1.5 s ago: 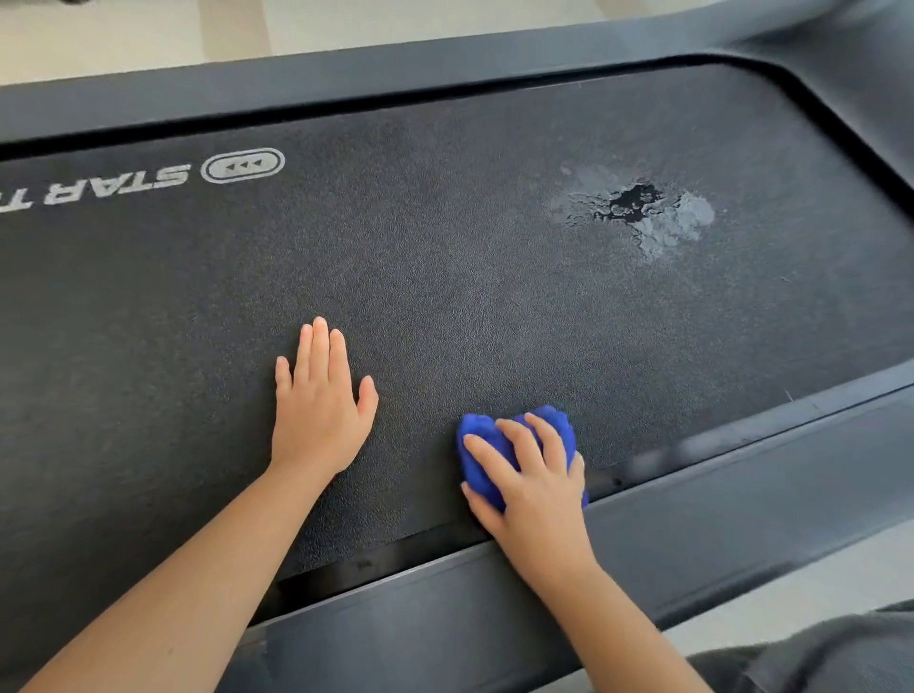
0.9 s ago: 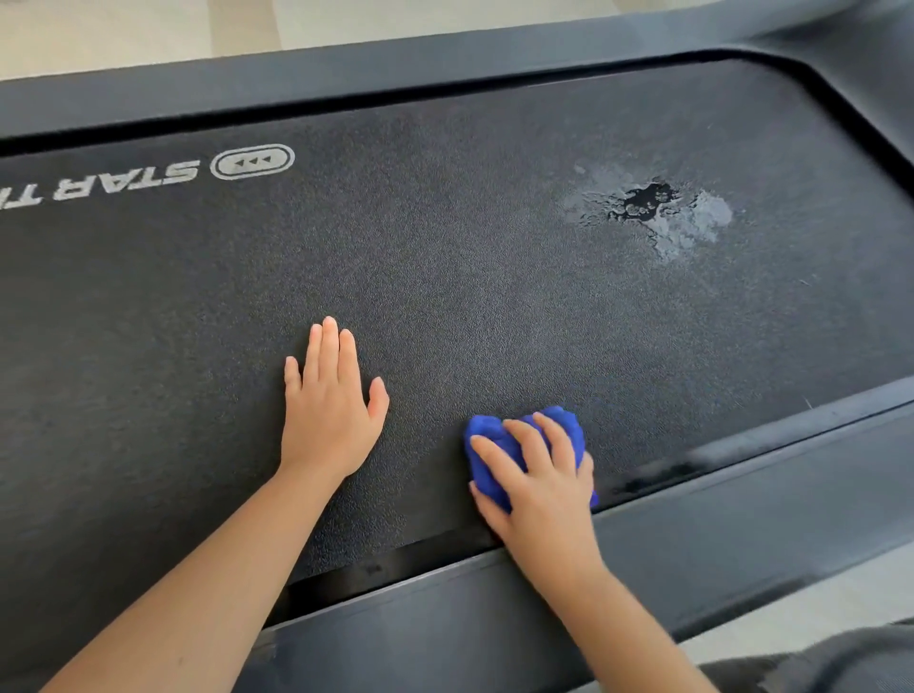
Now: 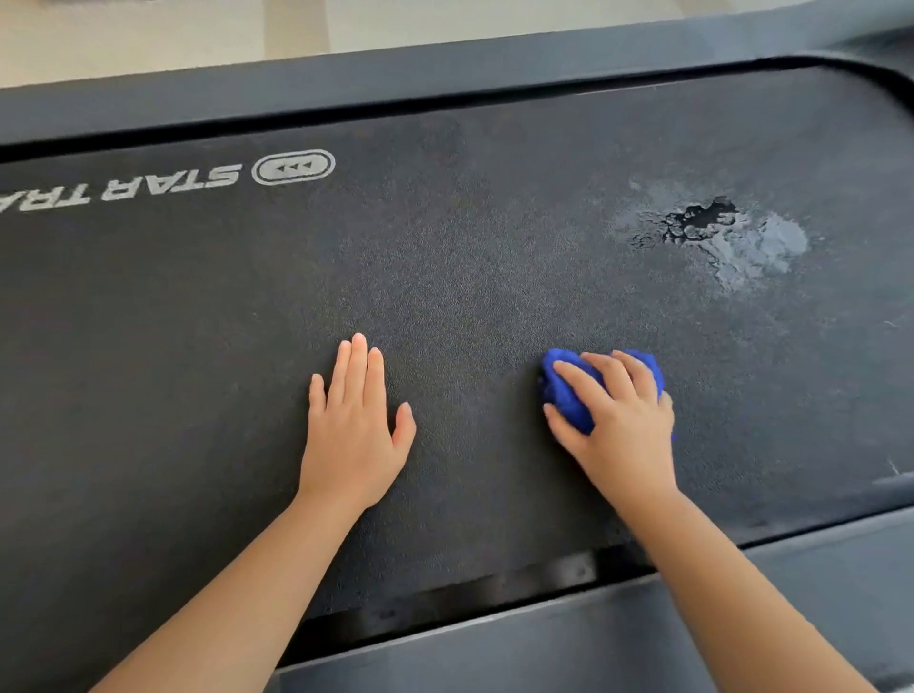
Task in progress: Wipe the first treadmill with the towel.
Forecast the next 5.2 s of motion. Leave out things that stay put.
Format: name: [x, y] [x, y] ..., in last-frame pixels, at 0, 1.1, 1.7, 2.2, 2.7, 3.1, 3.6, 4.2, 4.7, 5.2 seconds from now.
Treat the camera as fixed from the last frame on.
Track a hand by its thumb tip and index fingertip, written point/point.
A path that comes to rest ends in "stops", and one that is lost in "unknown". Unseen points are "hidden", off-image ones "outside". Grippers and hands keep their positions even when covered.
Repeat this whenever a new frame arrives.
blue towel: [600, 391] [499, 414] [613, 399] [617, 402] [610, 325] [684, 419] [624, 436] [512, 178] [538, 219] [493, 122]
left hand: [402, 400]/[371, 357] [401, 399]/[381, 358] [473, 397]/[450, 360] [518, 378]/[488, 343] [517, 373]/[485, 334] [520, 373]/[487, 332] [512, 364]/[492, 333] [488, 290]/[458, 263] stops
right hand: [548, 403]/[563, 370] [454, 439]/[458, 402] [569, 410]/[578, 376] [567, 410]/[575, 376] [575, 347]/[570, 319] [651, 448]/[645, 403] [577, 468]/[571, 416] [474, 186]/[472, 161] [505, 243]/[501, 224] [458, 125]/[457, 108]

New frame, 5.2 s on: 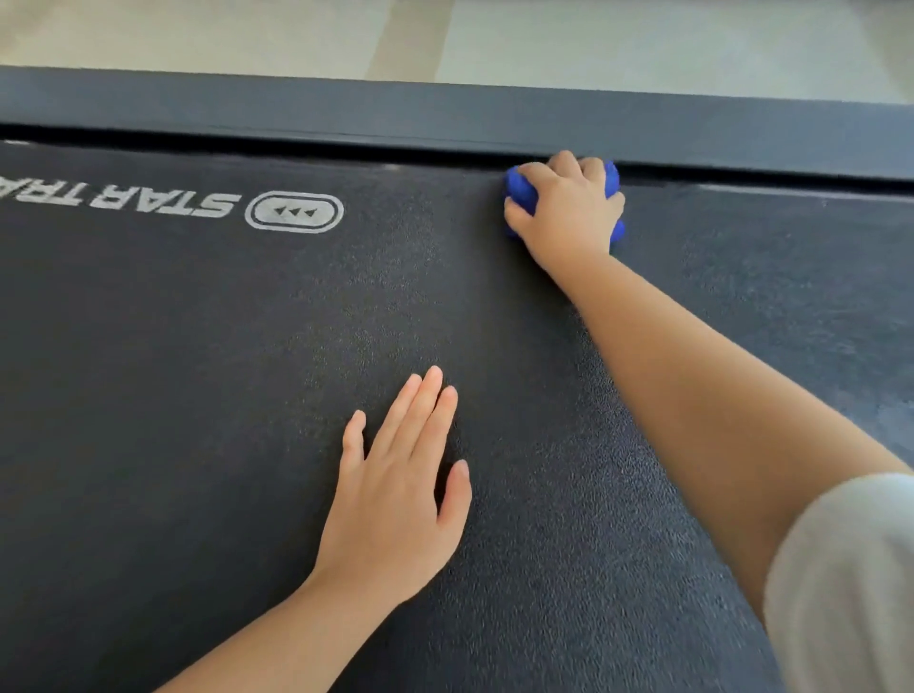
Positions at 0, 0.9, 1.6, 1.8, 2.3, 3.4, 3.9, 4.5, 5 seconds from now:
blue towel: [564, 203] [637, 314] [667, 246] [665, 444] [641, 403] outside outside outside outside
left hand: [456, 458]/[447, 390] [454, 461]/[443, 391] [458, 457]/[445, 386] [461, 453]/[445, 381] [455, 449]/[445, 379] [567, 691]/[550, 577] [569, 690]/[543, 581] outside/[546, 588] [555, 683]/[555, 583]
right hand: [513, 199]/[521, 175] [572, 314]/[593, 295] [609, 238]/[629, 216] [595, 448]/[613, 423] [569, 403]/[585, 367] outside outside outside outside

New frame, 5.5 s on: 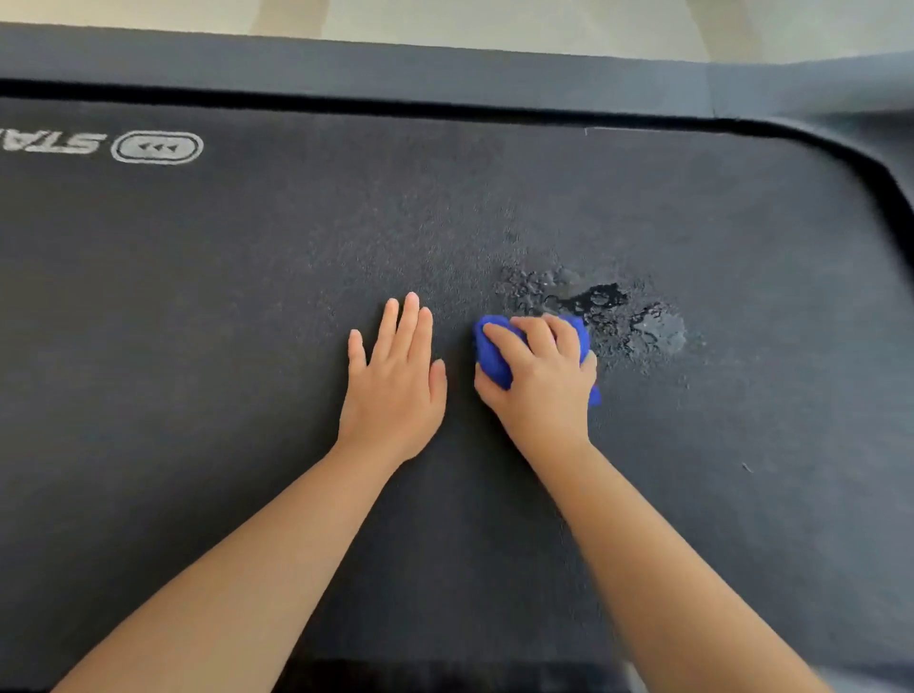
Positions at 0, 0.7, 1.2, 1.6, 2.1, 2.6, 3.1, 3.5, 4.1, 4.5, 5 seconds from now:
blue towel: [534, 356] [509, 273] [521, 266] [486, 129] [553, 219] [583, 250] [578, 143] [590, 370] [571, 285] [607, 490] [602, 554]
left hand: [437, 356]/[420, 301] [435, 361]/[417, 318] [433, 361]/[415, 319] [434, 360]/[420, 315] [433, 360]/[417, 317] [432, 360]/[416, 315] [434, 359]/[418, 315] [437, 356]/[419, 313] [430, 354]/[419, 306] [432, 356]/[417, 309] [491, 468]/[464, 404]
right hand: [481, 366]/[492, 337] [464, 290]/[471, 270] [478, 282]/[484, 269] [444, 121]/[454, 106] [506, 225]/[514, 213] [538, 257]/[546, 243] [539, 135]/[548, 119] [542, 383]/[547, 356] [522, 294]/[532, 275] [551, 505]/[552, 467] [549, 561]/[558, 521]

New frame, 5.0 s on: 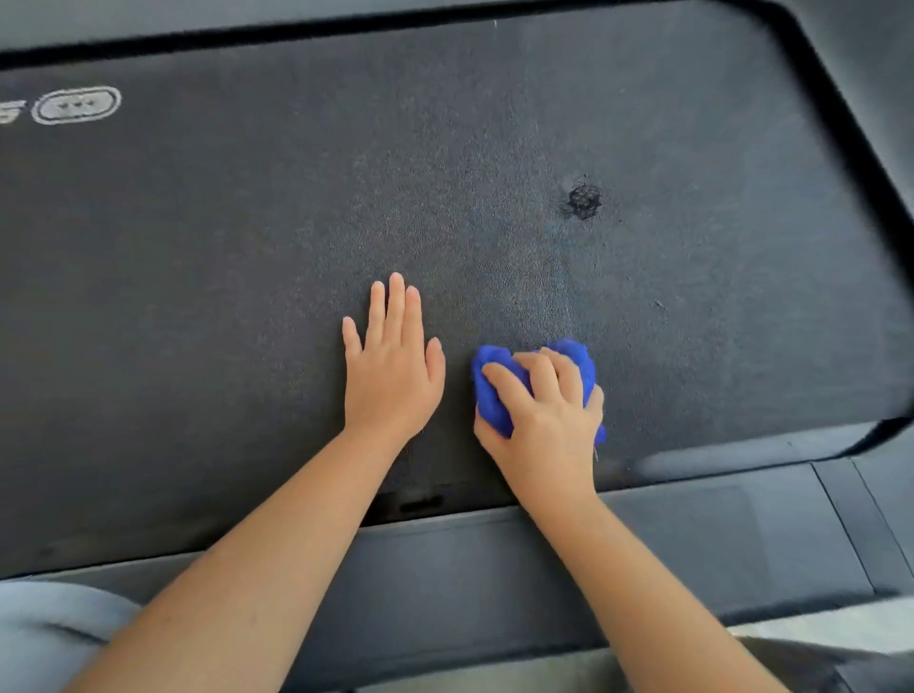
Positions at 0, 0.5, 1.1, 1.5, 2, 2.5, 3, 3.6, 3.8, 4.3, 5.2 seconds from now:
blue towel: [536, 391] [722, 375] [781, 360] [704, 364] [730, 345] [588, 213] [581, 237] [556, 156] [554, 157] [541, 81] [636, 144]
left hand: [432, 339]/[407, 295] [432, 338]/[405, 294] [427, 337]/[406, 295] [532, 299]/[502, 250] [513, 279]/[507, 248] [501, 288]/[473, 254] [498, 288]/[471, 250] [500, 289]/[473, 249] [502, 291]/[474, 252] [501, 279]/[472, 248] [506, 272]/[473, 249]
right hand: [490, 404]/[497, 375] [658, 367]/[676, 343] [726, 355]/[736, 333] [656, 384]/[656, 345] [680, 353]/[684, 315] [544, 232]/[543, 212] [538, 256]/[534, 232] [518, 172]/[521, 154] [513, 172]/[514, 156] [500, 99]/[505, 78] [593, 157]/[595, 143]

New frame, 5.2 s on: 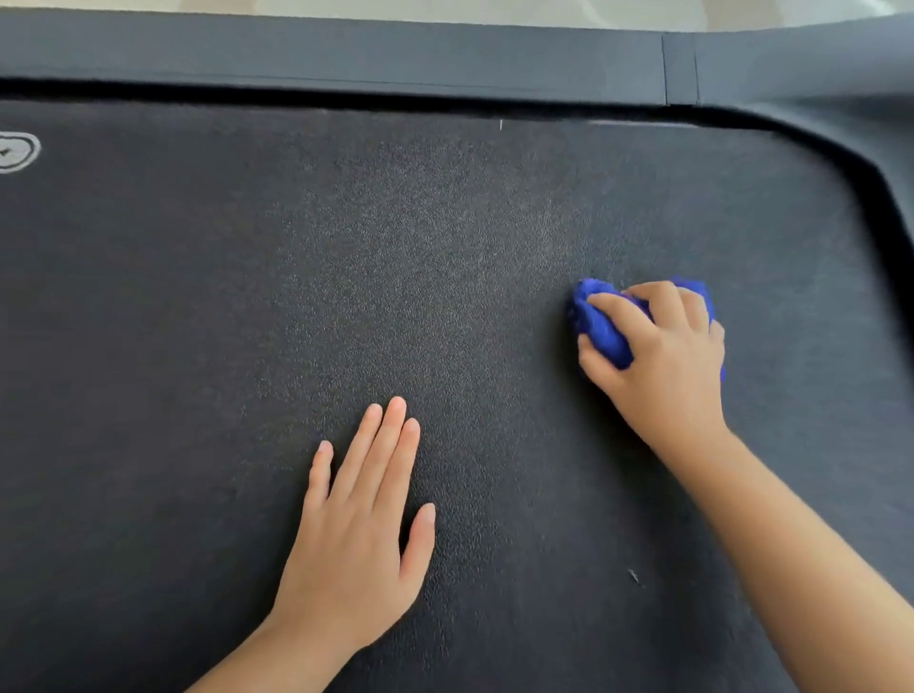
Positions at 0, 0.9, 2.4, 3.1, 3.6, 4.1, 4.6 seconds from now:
blue towel: [646, 326] [608, 639] [702, 636] [662, 575] outside [848, 400] [750, 343]
left hand: [430, 490]/[407, 425] [424, 500]/[407, 423] [526, 547]/[508, 458] [506, 537]/[506, 463] [563, 494]/[525, 452] [640, 390]/[621, 320] [639, 398]/[604, 339]
right hand: [585, 332]/[595, 305] [533, 629]/[553, 576] [636, 634]/[651, 570] [601, 580]/[612, 520] [841, 602]/[844, 544] [780, 401]/[777, 366] [696, 362]/[681, 324]

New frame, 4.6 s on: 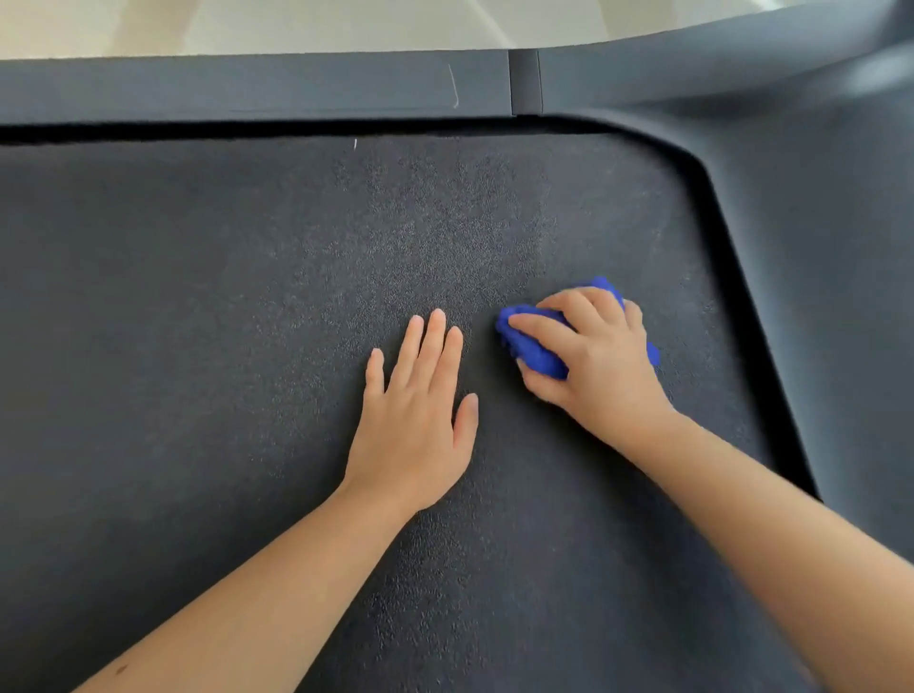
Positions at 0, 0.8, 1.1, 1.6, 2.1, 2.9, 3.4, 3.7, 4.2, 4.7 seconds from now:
blue towel: [573, 333] [569, 178] [586, 212] [592, 154] [653, 254] [665, 304] [594, 447] [597, 376] [650, 516] [729, 520]
left hand: [466, 393]/[446, 339] [468, 390]/[448, 335] [465, 390]/[446, 332] [464, 389]/[447, 333] [465, 394]/[447, 334] [465, 391]/[444, 334] [476, 394]/[454, 322] stops
right hand: [521, 354]/[516, 319] [524, 185]/[521, 154] [526, 220]/[541, 198] [544, 144]/[554, 126] [597, 258]/[603, 240] [610, 302]/[619, 289] [538, 460]/[550, 422] [538, 387]/[549, 357] [586, 519]/[591, 478] [661, 508]/[679, 471]

